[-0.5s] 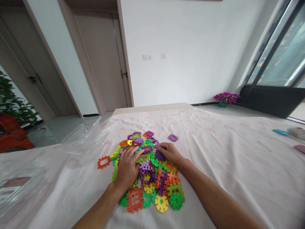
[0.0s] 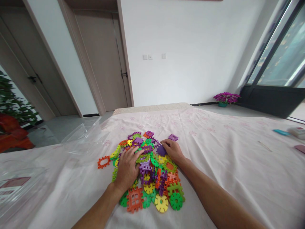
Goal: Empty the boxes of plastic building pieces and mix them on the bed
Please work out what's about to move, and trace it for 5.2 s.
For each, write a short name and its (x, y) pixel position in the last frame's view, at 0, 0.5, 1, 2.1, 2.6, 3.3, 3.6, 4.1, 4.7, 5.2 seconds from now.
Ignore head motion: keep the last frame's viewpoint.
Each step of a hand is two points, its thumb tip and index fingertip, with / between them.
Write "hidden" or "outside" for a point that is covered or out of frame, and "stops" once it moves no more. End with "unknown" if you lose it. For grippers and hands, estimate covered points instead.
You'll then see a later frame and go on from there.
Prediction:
left hand: (138, 161)/(144, 151) (138, 161)/(144, 151) (137, 162)/(144, 150) (137, 162)/(144, 151) (135, 162)/(144, 153) (145, 173)/(154, 165) (161, 194)/(168, 179) (144, 164)/(148, 160) (141, 158)/(141, 149) (141, 159)/(142, 151)

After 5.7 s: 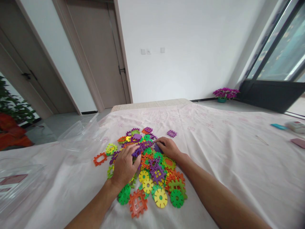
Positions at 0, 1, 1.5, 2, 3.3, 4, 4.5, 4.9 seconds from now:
orange open frame piece: (100, 159) (100, 159) (100, 159) (100, 159) (100, 159) (100, 159) (99, 160) (111, 154)
left hand: (138, 155)/(140, 147) (139, 155)/(141, 147) (140, 156)/(142, 148) (140, 156)/(142, 148) (135, 151)/(134, 142) (139, 153)/(139, 143) (122, 147)/(120, 143) (129, 147)/(131, 141)
right hand: (158, 144)/(154, 143) (158, 143)/(154, 143) (158, 143)/(154, 143) (158, 143)/(154, 143) (159, 143)/(155, 142) (159, 143)/(155, 142) (165, 138)/(164, 133) (161, 140)/(157, 141)

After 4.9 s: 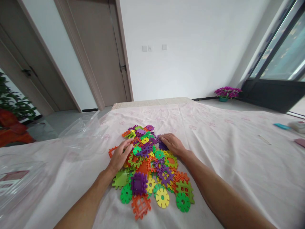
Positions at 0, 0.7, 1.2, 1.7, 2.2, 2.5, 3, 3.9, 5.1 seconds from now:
left hand: (130, 145)/(133, 139) (133, 147)/(134, 141) (135, 150)/(137, 143) (138, 151)/(141, 146) (162, 204)/(167, 172) (160, 209)/(169, 178) (144, 168)/(151, 159) (169, 180)/(166, 168) (134, 150)/(131, 140)
right hand: (162, 138)/(159, 139) (156, 146)/(154, 139) (157, 147)/(153, 141) (159, 141)/(157, 137) stops

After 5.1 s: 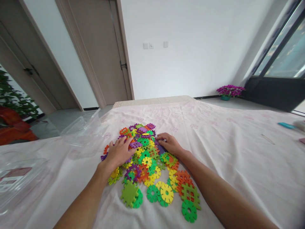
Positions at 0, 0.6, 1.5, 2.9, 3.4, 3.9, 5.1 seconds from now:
left hand: (134, 148)/(132, 139) (139, 151)/(137, 140) (137, 150)/(137, 141) (126, 139)/(129, 134) (139, 123)/(135, 123) (150, 128)/(150, 132) (135, 180)/(133, 149)
right hand: (160, 142)/(155, 140) (160, 142)/(155, 140) (160, 142)/(155, 140) (150, 145)/(147, 139) (158, 140)/(156, 134) (158, 143)/(155, 132) unknown

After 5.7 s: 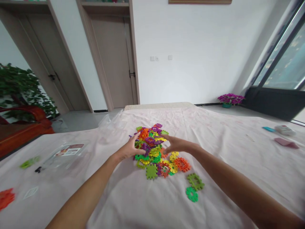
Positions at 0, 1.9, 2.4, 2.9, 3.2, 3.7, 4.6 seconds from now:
pile of colorful plastic building pieces: (155, 151) (146, 149) (146, 149) (146, 149) (142, 149) (129, 162) (128, 156)
clear plastic box: (111, 124) (107, 125) (114, 121) (121, 117) (125, 115) stops
left hand: (146, 153)/(141, 133) (110, 133)/(109, 134) unknown
right hand: (165, 155)/(159, 137) (175, 142)/(172, 140) (174, 142)/(171, 141) (170, 132)/(171, 128) (154, 130)/(153, 129) (128, 147)/(128, 138) (133, 149)/(134, 139)

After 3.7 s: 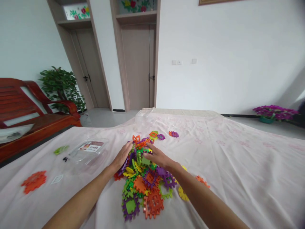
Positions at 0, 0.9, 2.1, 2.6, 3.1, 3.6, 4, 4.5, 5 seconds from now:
pile of colorful plastic building pieces: (144, 172) (143, 164) (142, 164) (145, 165) (145, 156) (141, 160) (142, 160) (139, 155) (137, 153)
olive green lattice piece: (228, 219) (228, 219) (228, 219) (228, 219) (228, 219) (228, 219) (212, 219) (168, 179) (168, 179)
left hand: (132, 145)/(134, 141) (134, 157)/(133, 147) outside (116, 200)/(120, 166) (140, 162)/(141, 148) (135, 181)/(139, 159) (153, 205)/(159, 181) (163, 171)/(166, 165) outside
right hand: (145, 155)/(145, 144) (150, 159)/(151, 146) (158, 177)/(154, 159) (183, 192)/(182, 166) unknown

